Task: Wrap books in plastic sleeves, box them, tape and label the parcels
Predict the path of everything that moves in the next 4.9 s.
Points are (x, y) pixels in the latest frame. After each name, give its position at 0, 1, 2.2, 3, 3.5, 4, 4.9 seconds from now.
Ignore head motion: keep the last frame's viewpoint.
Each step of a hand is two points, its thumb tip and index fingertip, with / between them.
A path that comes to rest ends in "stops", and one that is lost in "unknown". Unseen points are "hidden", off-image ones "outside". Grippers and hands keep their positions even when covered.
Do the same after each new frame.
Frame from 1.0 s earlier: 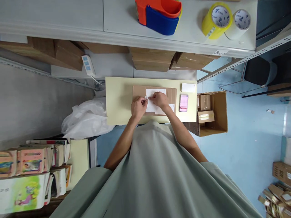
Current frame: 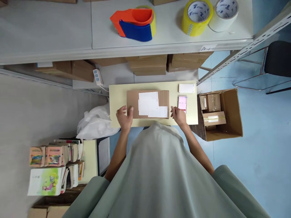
labelled brown cardboard parcel: (148, 104) (153, 121) (209, 135) (226, 126) (220, 106) (215, 111) (215, 111)
left hand: (132, 108)/(127, 106) (132, 129)/(132, 124) (202, 149)/(200, 145) (232, 136)/(229, 135) (229, 117)/(223, 113) (209, 146)/(204, 142) (126, 206)/(128, 191)
right hand: (171, 108)/(170, 113) (179, 125)/(174, 114) (249, 154)/(241, 139) (264, 135)/(254, 126) (260, 109)/(250, 103) (244, 138)/(230, 128) (135, 187)/(135, 176)

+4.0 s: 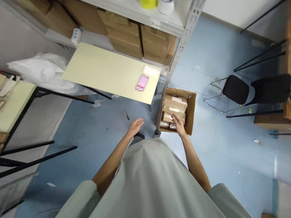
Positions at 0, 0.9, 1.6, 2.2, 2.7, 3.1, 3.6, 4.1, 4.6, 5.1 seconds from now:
white and green picture book: outside outside outside outside outside outside outside outside (41, 30) (60, 38)
left hand: (145, 121)/(144, 119) outside/(20, 133) outside outside outside outside outside outside (4, 19)/(35, 36) (53, 48)/(65, 49)
right hand: (173, 117)/(171, 113) (22, 113)/(38, 113) outside outside outside outside outside outside/(23, 55) (55, 40)/(73, 46) (51, 32)/(63, 48)

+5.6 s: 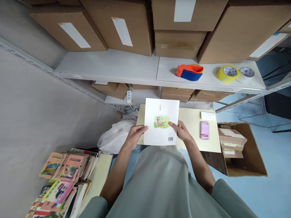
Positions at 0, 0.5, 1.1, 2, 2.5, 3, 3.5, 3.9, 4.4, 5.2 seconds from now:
white and green picture book: (161, 122) (158, 121) (161, 130) (158, 139) (158, 134) (150, 131) (150, 122) (152, 125) (169, 123) (137, 129)
left hand: (149, 127)/(149, 129) (156, 128)/(158, 127) (151, 133)/(150, 128) (139, 138)/(139, 139) (139, 137)/(139, 133) (137, 129)/(132, 137) (126, 124)/(131, 133) (145, 130)/(142, 127) (165, 141)/(168, 141) unknown
right hand: (170, 123)/(165, 121) (164, 126)/(164, 118) (173, 131)/(168, 126) (169, 136)/(165, 132) (172, 127)/(168, 123) (163, 127)/(169, 133) (170, 121)/(165, 129) (161, 126)/(163, 123) (164, 125)/(161, 124) (140, 141)/(141, 143)

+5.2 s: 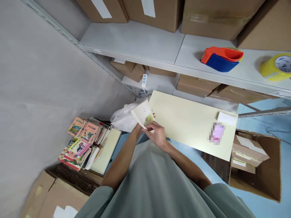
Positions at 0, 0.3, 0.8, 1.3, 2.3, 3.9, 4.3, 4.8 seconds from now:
white and green picture book: (144, 114) (158, 122) (161, 105) stops
translucent plastic sleeve: hidden hidden hidden (120, 118) (94, 97) (182, 121) (174, 118) (178, 119)
right hand: (143, 127)/(144, 129) (164, 119)/(167, 122) (162, 108)/(167, 109) (136, 118)/(142, 116) (94, 89)/(111, 93) (198, 119)/(200, 123) (192, 118)/(194, 120) (174, 121)/(174, 119)

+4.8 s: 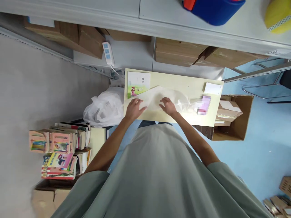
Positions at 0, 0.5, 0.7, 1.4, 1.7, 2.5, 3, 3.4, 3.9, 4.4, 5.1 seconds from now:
translucent plastic sleeve: (164, 101) (163, 100) (162, 100) (155, 96) (156, 97) (166, 97) (164, 95) (166, 95) (169, 99) (180, 104) (175, 104)
left hand: (145, 107)/(142, 100) (142, 109)/(144, 109) (143, 112)/(145, 110) (123, 81)/(122, 81) (119, 84)/(119, 82) (158, 107)/(157, 98) (183, 107)/(185, 97) (181, 111)/(183, 96) (182, 113)/(185, 99) (175, 107)/(176, 98) (155, 110)/(149, 99)
right hand: (161, 104)/(159, 101) (156, 109)/(155, 105) (156, 109)/(155, 106) (157, 108)/(159, 104) (157, 110)/(160, 104) (180, 112)/(181, 106) (184, 114)/(183, 110) (205, 104)/(206, 105) (212, 106)/(209, 108) (221, 110)/(220, 111) (153, 113)/(156, 101)

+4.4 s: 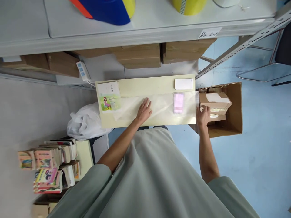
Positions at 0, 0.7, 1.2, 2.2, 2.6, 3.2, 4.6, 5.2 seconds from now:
white and green picture book: (110, 97) (110, 97) (110, 97) (111, 99) (88, 94) (127, 107) (133, 109) (133, 109)
translucent plastic sleeve: (156, 107) (149, 108) (144, 107) (145, 107) (145, 109) (151, 106) (147, 108) (147, 108)
left hand: (151, 110)/(151, 101) (131, 117)/(123, 106) (109, 115)/(111, 108) (105, 106)/(105, 108) (87, 104)/(84, 106) (121, 114)/(120, 117) (111, 117)/(114, 114) (113, 116)/(115, 114)
right hand: (198, 105)/(200, 107) (129, 120)/(130, 108) (136, 117)/(140, 105) (119, 121)/(119, 108) (113, 122)/(117, 108) (132, 112)/(138, 115) (138, 114)/(141, 115) (138, 114)/(141, 115)

